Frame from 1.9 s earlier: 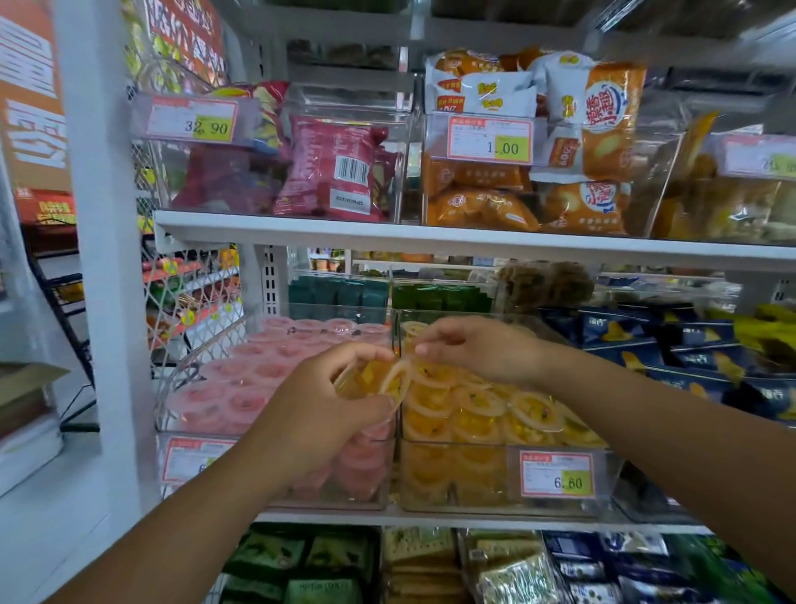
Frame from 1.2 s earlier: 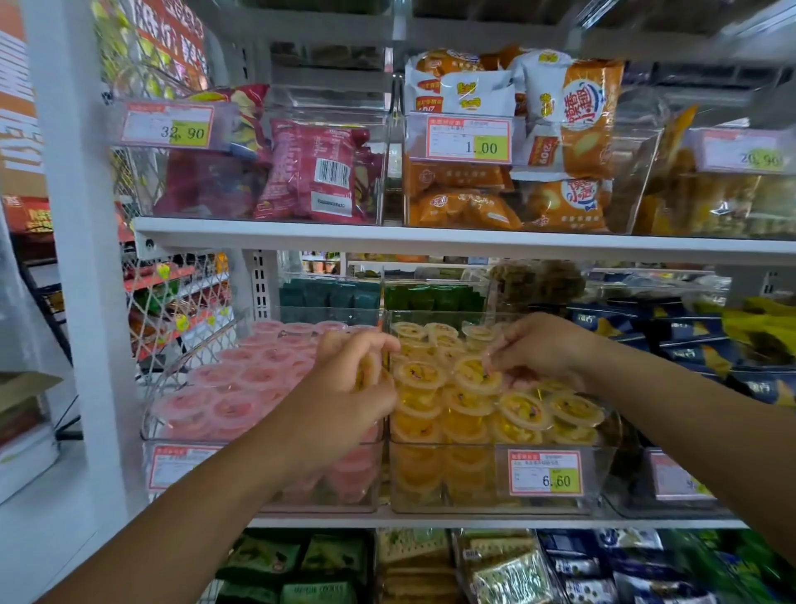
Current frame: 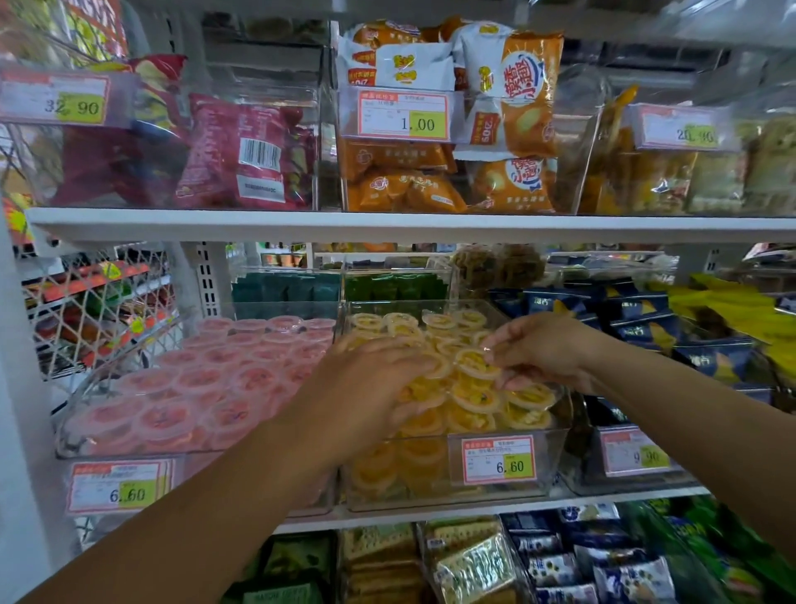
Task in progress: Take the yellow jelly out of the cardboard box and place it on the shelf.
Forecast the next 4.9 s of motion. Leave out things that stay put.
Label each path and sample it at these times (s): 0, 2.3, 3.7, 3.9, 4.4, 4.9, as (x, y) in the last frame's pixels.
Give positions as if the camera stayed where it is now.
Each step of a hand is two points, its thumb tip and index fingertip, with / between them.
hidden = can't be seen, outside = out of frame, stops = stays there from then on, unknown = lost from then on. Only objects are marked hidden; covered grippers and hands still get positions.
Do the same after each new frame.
left hand: (433, 402)/(447, 350) outside outside outside outside outside
right hand: (487, 363)/(481, 354) outside outside outside outside outside

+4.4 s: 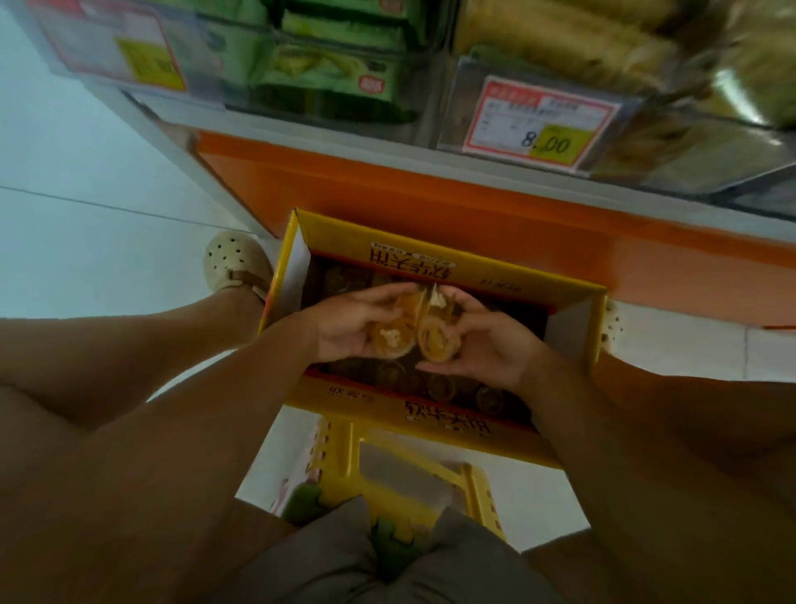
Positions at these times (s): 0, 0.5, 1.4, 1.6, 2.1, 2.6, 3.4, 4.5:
yellow jelly cup: (437, 334) (477, 301) hidden hidden hidden hidden hidden hidden
yellow jelly cup: (439, 306) (502, 365) hidden hidden hidden hidden hidden hidden
yellow jelly cup: (393, 334) (419, 325) hidden hidden hidden hidden hidden hidden
yellow jelly cup: (404, 306) (442, 291) hidden hidden hidden hidden hidden hidden
left hand: (402, 310)/(417, 291) (479, 274)/(474, 259) unknown
right hand: (442, 330)/(429, 292) (491, 315)/(489, 296) unknown

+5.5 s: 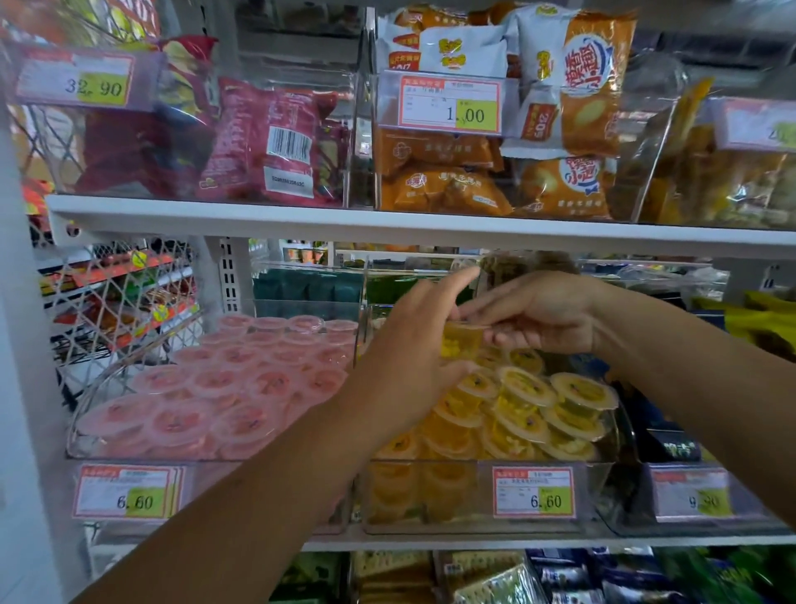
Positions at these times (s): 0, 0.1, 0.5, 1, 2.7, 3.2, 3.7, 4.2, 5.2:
yellow jelly cup: (461, 339) (477, 326) (499, 359) stops
left hand: (484, 360)/(482, 257) (487, 365)/(490, 281) (472, 395)/(486, 361) (456, 423)/(469, 387) outside outside outside outside outside
right hand: (472, 322)/(454, 319) (490, 312)/(475, 305) (513, 349)/(498, 346) (543, 312)/(520, 307) outside outside outside outside outside

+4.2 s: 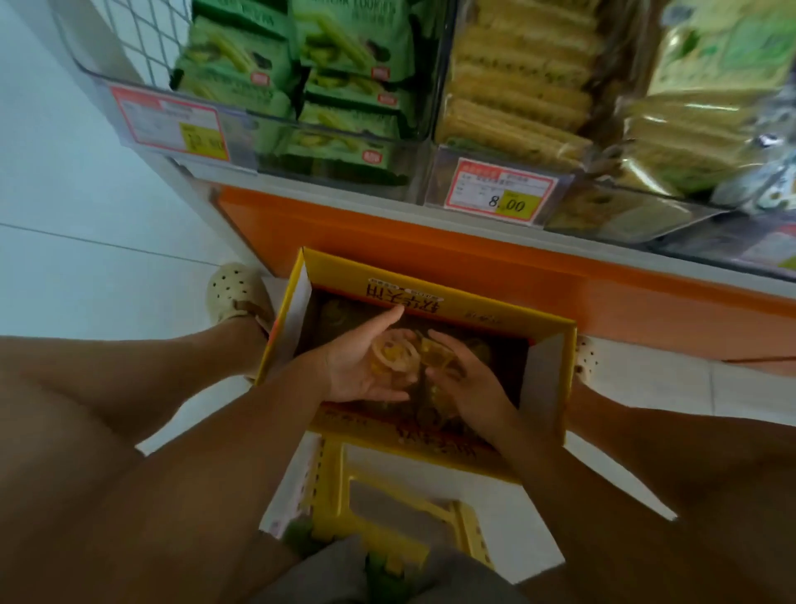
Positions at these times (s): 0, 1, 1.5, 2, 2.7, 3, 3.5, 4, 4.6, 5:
yellow jelly cup: (434, 352) (544, 307) hidden hidden hidden hidden hidden hidden hidden hidden
yellow jelly cup: (442, 396) (559, 365) hidden hidden hidden hidden hidden hidden hidden hidden
yellow jelly cup: (394, 357) (489, 260) hidden hidden hidden hidden hidden hidden hidden hidden
yellow jelly cup: (396, 379) (474, 345) hidden hidden hidden hidden hidden hidden hidden hidden
left hand: (410, 316)/(422, 344) (543, 317)/(549, 251) unknown
right hand: (426, 365)/(428, 331) (604, 297)/(567, 290) unknown

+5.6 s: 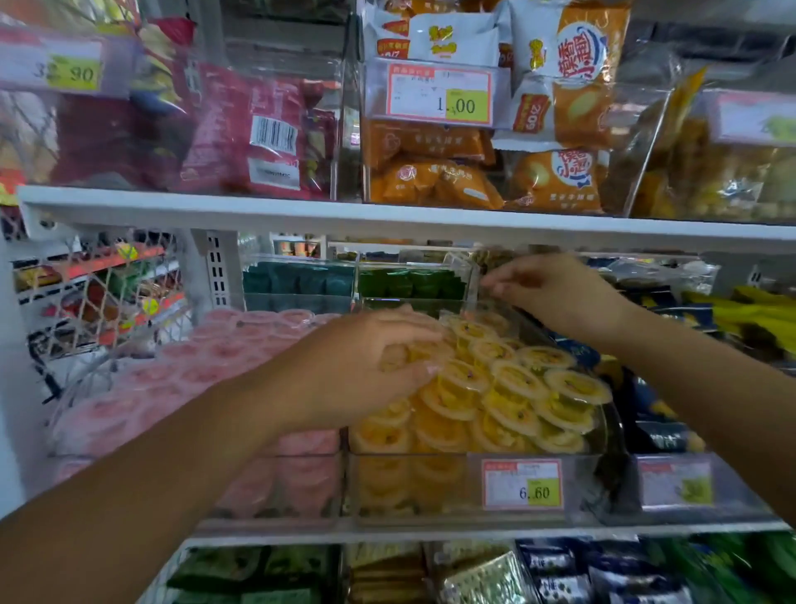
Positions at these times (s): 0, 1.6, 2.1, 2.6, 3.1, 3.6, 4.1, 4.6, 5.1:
yellow jelly cup: hidden outside outside outside outside outside outside outside (559, 588)
left hand: (445, 356)/(461, 322) outside outside outside outside outside outside outside outside/(451, 560)
right hand: (494, 279)/(476, 281) outside outside outside outside outside outside outside (572, 572)/(569, 552)

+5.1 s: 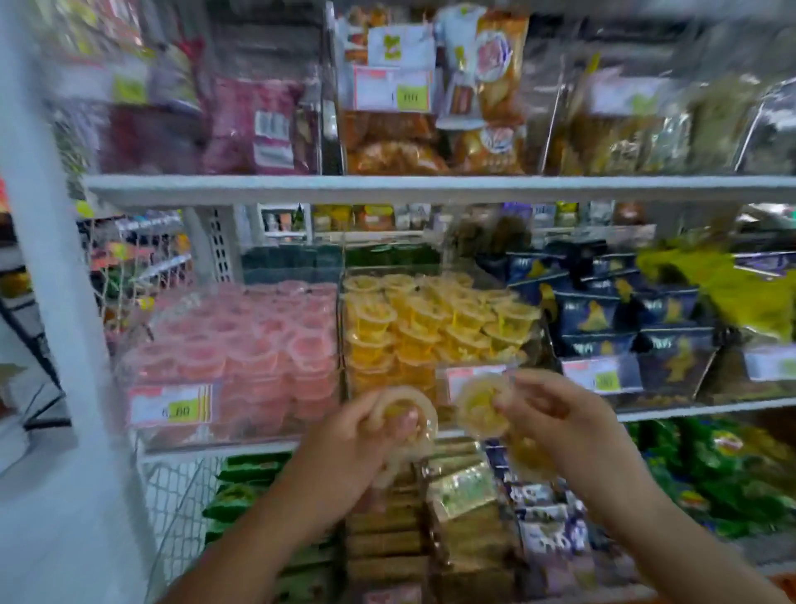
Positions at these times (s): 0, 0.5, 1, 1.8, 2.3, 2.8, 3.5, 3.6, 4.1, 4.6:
yellow jelly cup: (485, 405) (481, 257) (482, 281) (482, 281) (482, 281) (482, 281) (482, 281) (482, 281) (482, 281) hidden
yellow jelly cup: (531, 456) (502, 320) (487, 248) (365, 269) (360, 258) (360, 258) hidden hidden hidden hidden
yellow jelly cup: (403, 420) (352, 253) (326, 246) (291, 254) (378, 234) (403, 267) (408, 258) (408, 258) (408, 258) hidden
yellow jelly cup: (383, 466) (330, 271) (308, 263) (273, 270) (337, 248) (336, 239) (443, 255) (445, 263) (439, 266) hidden
left hand: (410, 412)/(416, 394) (363, 239)/(368, 235) (336, 236)/(346, 234) (302, 240)/(310, 239) (352, 227)/(354, 225) (351, 245)/(346, 226) (413, 265)/(420, 265) (410, 270)/(417, 266) (401, 264)/(409, 260) (375, 424)/(394, 413)
right hand: (496, 399)/(494, 386) (483, 249)/(485, 250) (458, 250)/(463, 255) (367, 261)/(362, 264) (385, 222)/(382, 223) (408, 255)/(408, 259) (456, 250)/(455, 253) (458, 257)/(459, 259) (455, 246)/(445, 249) (427, 395)/(410, 389)

